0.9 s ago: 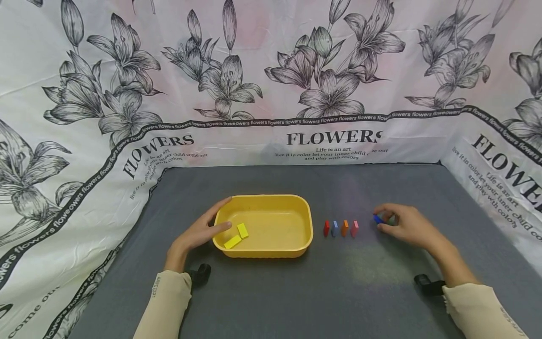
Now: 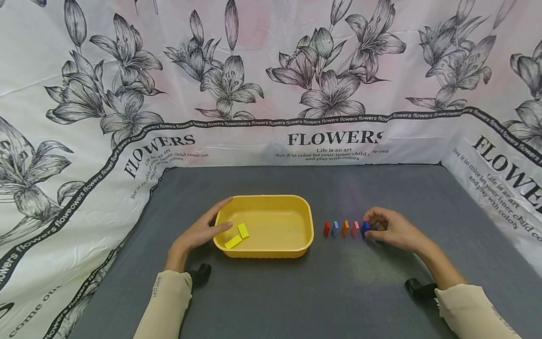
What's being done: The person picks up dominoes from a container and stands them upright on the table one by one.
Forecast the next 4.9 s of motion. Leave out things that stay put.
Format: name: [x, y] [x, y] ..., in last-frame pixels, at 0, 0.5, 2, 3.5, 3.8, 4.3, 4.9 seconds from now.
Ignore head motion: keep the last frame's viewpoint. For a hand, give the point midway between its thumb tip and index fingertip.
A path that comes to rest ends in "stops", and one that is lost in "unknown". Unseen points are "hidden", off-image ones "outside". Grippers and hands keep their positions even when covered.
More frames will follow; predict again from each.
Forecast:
right hand: [368, 229] [373, 225] [387, 230] [381, 225] [372, 217] [354, 209] [283, 216]

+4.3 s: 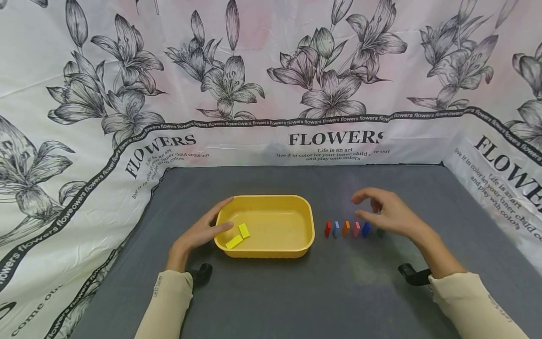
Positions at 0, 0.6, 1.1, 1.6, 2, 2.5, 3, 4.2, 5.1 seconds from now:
yellow domino: [244, 231] [244, 231] [244, 231] [245, 235] [255, 233] [253, 237] [269, 218] [396, 221] [392, 230]
right hand: [355, 209] [283, 216] [255, 225] [249, 236] [261, 235] [258, 238] [270, 219] [397, 219] [394, 231]

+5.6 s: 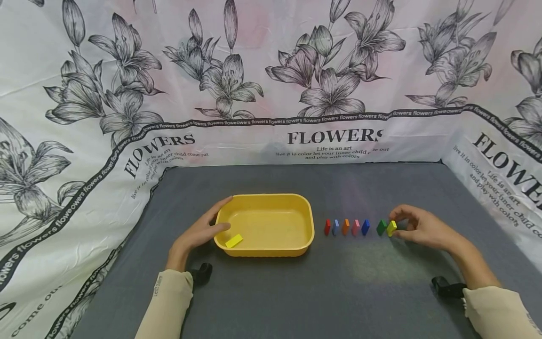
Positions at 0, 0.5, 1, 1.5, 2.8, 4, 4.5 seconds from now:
yellow domino: [234, 241] [234, 241] [234, 241] [234, 241] [239, 241] [373, 189] hidden
right hand: [393, 226] [363, 209] [286, 219] [244, 237] [245, 240] [374, 192] unknown

